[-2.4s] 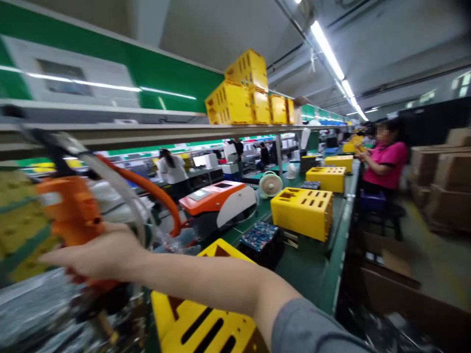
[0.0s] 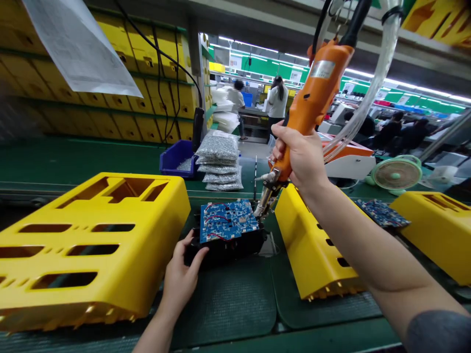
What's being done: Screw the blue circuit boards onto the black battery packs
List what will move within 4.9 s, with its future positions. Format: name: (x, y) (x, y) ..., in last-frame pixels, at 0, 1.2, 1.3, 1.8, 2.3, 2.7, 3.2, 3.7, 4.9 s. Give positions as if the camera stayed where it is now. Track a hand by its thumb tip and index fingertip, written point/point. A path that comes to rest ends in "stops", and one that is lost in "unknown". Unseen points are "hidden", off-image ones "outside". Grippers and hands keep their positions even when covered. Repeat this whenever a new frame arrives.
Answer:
orange electric screwdriver: (305, 113) (322, 92) (322, 89) (298, 113) (289, 114) (286, 115) (278, 113) (310, 94) (290, 100)
right hand: (277, 125)/(281, 130) (286, 111)/(293, 120) (287, 107)/(294, 116) (264, 126)/(269, 131) (256, 128)/(265, 134) (255, 129)/(263, 135) (246, 134)/(257, 142) (276, 106)/(283, 115) (263, 115)/(272, 123)

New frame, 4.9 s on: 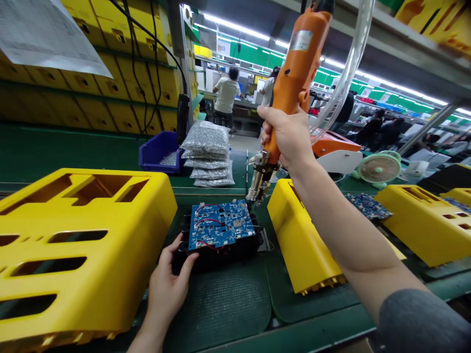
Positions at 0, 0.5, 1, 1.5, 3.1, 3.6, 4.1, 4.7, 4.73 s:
orange electric screwdriver: (292, 86) (304, 81) (281, 93) (276, 95) hidden hidden hidden (388, 88) (391, 88)
black battery pack with blue circuit board: (222, 232) (222, 233) (222, 233) (222, 235) (392, 199) (425, 200) stops
black battery pack with blue circuit board: hidden hidden hidden hidden hidden hidden (235, 229) (294, 225) (294, 225)
green conveyor tray: (162, 307) (162, 307) (162, 307) (162, 307) (314, 241) (395, 258) stops
green conveyor tray: hidden hidden hidden hidden hidden hidden (216, 277) (272, 280) (272, 280)
yellow slotted plastic housing: (77, 255) (77, 255) (77, 255) (77, 255) (370, 213) (419, 217) stops
yellow slotted plastic housing: hidden hidden hidden hidden hidden hidden (134, 221) (173, 228) (173, 228)
left hand: (194, 255)/(185, 242) (194, 255)/(184, 242) (195, 255)/(185, 242) (195, 255)/(185, 243) (331, 311)/(328, 280) (328, 301)/(340, 280) (274, 318)/(282, 284) (284, 246)/(267, 233) (285, 243)/(268, 231)
right hand: (261, 103)/(270, 112) (275, 88)/(283, 102) (249, 102)/(257, 113) (241, 108)/(251, 120) unknown

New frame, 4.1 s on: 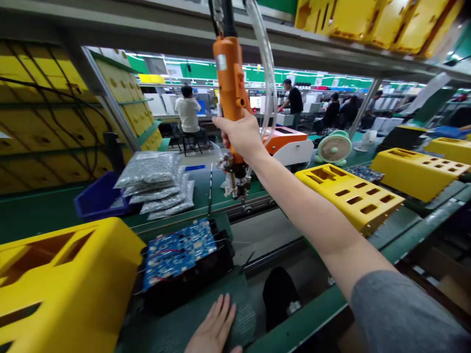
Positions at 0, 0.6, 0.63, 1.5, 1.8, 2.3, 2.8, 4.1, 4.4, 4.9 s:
orange electric screwdriver: hidden (254, 96) (256, 95) (253, 116) (251, 116) (249, 116) (249, 119) (248, 103) (233, 111) (230, 118)
black battery pack with blue circuit board: (184, 262) (240, 239) (242, 239) (234, 248) stops
green conveyor tray: (158, 329) (216, 315) stops
yellow slotted plastic housing: (59, 294) (112, 287) stops
left hand: (235, 348)/(241, 305) (230, 266)/(211, 258) (231, 262)/(214, 254) (215, 277)/(199, 260) stops

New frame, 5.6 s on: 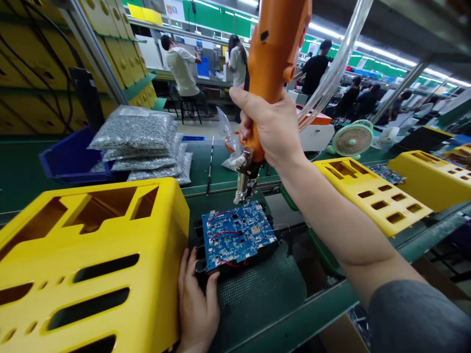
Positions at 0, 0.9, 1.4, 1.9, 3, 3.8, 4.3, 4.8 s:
orange electric screwdriver: (269, 71) outside (264, 45) (251, 53) (249, 46) (262, 14) (250, 12) (238, 55)
left hand: (213, 274)/(196, 253) (217, 266)/(202, 244) stops
right hand: (233, 83)/(244, 100) outside/(252, 52) (198, 91)/(221, 106) (191, 111)/(220, 133) (194, 75)/(218, 95) (198, 52)/(227, 79) (205, 40)/(224, 63) (195, 77)/(212, 91)

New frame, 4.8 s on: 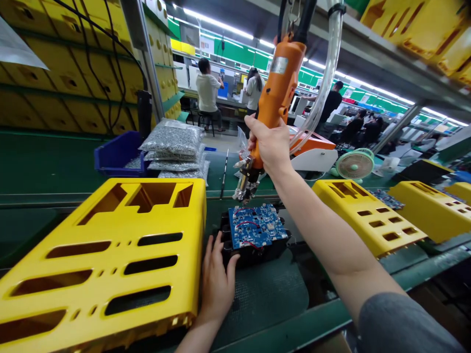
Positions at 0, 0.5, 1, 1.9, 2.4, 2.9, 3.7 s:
orange electric screwdriver: (276, 103) (267, 106) (273, 89) (246, 101) (296, 66) (287, 103) (277, 114)
right hand: (248, 113)/(254, 120) (245, 115)/(252, 125) (245, 98)/(251, 108) (219, 114)/(230, 124) (264, 63)/(274, 85) (246, 123)/(252, 130) (240, 129)/(249, 143)

